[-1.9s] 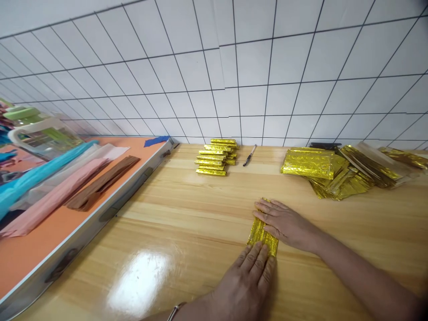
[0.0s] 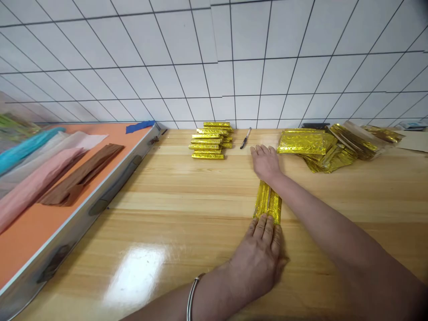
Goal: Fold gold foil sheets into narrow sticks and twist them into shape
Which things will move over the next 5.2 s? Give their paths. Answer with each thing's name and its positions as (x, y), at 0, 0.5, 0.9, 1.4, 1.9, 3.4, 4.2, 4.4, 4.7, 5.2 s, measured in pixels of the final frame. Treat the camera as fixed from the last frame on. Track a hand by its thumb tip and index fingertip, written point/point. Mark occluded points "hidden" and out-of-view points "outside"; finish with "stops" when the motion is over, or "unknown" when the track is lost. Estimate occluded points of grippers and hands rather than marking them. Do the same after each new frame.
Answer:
folded gold foil sheet: (269, 198) (267, 206) (268, 205) (269, 208) hidden (267, 199) stops
left hand: (289, 260)/(282, 227) (289, 261)/(282, 227) (290, 266)/(282, 231) (272, 230)/(268, 206) (264, 260)/(264, 226) (263, 202)/(259, 200) (262, 206)/(273, 201) (262, 205)/(274, 200) (265, 206)/(274, 201) (272, 222)/(273, 201)
right hand: (256, 158)/(252, 149) (259, 196)/(256, 180) (257, 191)/(255, 173) (258, 190)/(256, 173) unknown

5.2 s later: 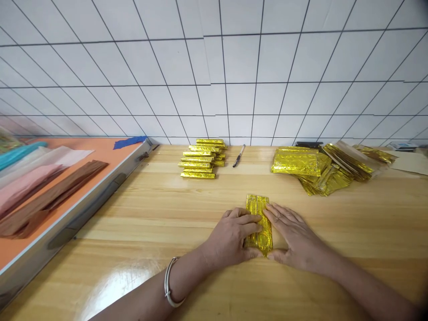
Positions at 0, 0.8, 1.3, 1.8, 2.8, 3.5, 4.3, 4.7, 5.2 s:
left hand: (264, 259)/(266, 231) (264, 259)/(267, 234) (262, 258)/(265, 229) (254, 301)/(260, 263) (253, 239)/(252, 219) (253, 244)/(257, 214) (251, 251)/(256, 207) (250, 251)/(257, 206) (249, 254)/(257, 207)
right hand: (271, 254)/(265, 210) (268, 226)/(261, 195) (255, 215)/(244, 201) (254, 218)/(244, 200) (264, 209)/(257, 195) (268, 241)/(261, 213) (267, 249)/(262, 208) (268, 253)/(263, 206) unknown

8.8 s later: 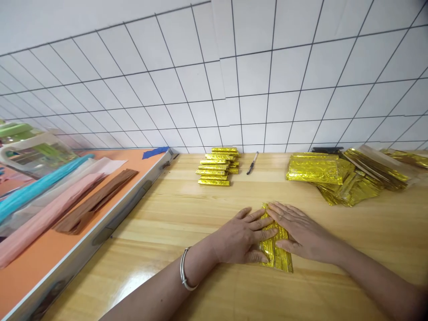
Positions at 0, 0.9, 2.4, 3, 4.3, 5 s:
left hand: (269, 265)/(280, 231) (269, 267)/(279, 248) (279, 292)/(284, 268) (286, 303)/(285, 266) (289, 300)/(285, 266) (267, 250)/(278, 248)
right hand: (281, 242)/(269, 211) (280, 249)/(270, 211) (273, 233)/(263, 213) (261, 232)/(254, 209) (290, 253)/(278, 237) (286, 258)/(278, 237)

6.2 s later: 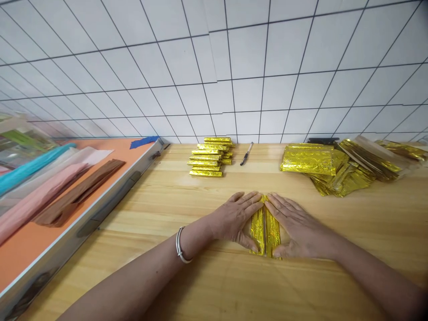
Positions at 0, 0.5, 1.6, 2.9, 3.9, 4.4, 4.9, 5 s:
left hand: (257, 258)/(265, 205) (255, 257)/(264, 204) (255, 257)/(268, 218) (256, 257)/(267, 218) (256, 257)/(266, 219) (259, 257)/(270, 242) (263, 258)/(267, 245) (260, 254)/(264, 247)

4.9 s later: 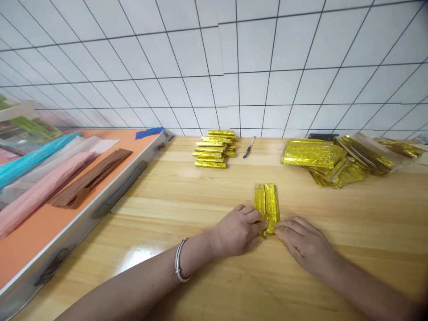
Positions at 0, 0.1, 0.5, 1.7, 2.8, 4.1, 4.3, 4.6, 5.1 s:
left hand: (264, 238)/(268, 228) (262, 235)/(265, 230) (260, 233)/(265, 230) (258, 225)/(259, 225) (256, 222)/(257, 225) (266, 245)/(270, 237) (267, 247)/(272, 236) (267, 247)/(275, 234) (266, 248)/(272, 237)
right hand: (284, 235)/(274, 234) (284, 235)/(273, 233) (279, 238)/(270, 231) (275, 235)/(274, 231) (277, 224)/(278, 230) (275, 223)/(278, 229) (275, 224)/(276, 229) (280, 220)/(276, 220) (280, 219)/(279, 221)

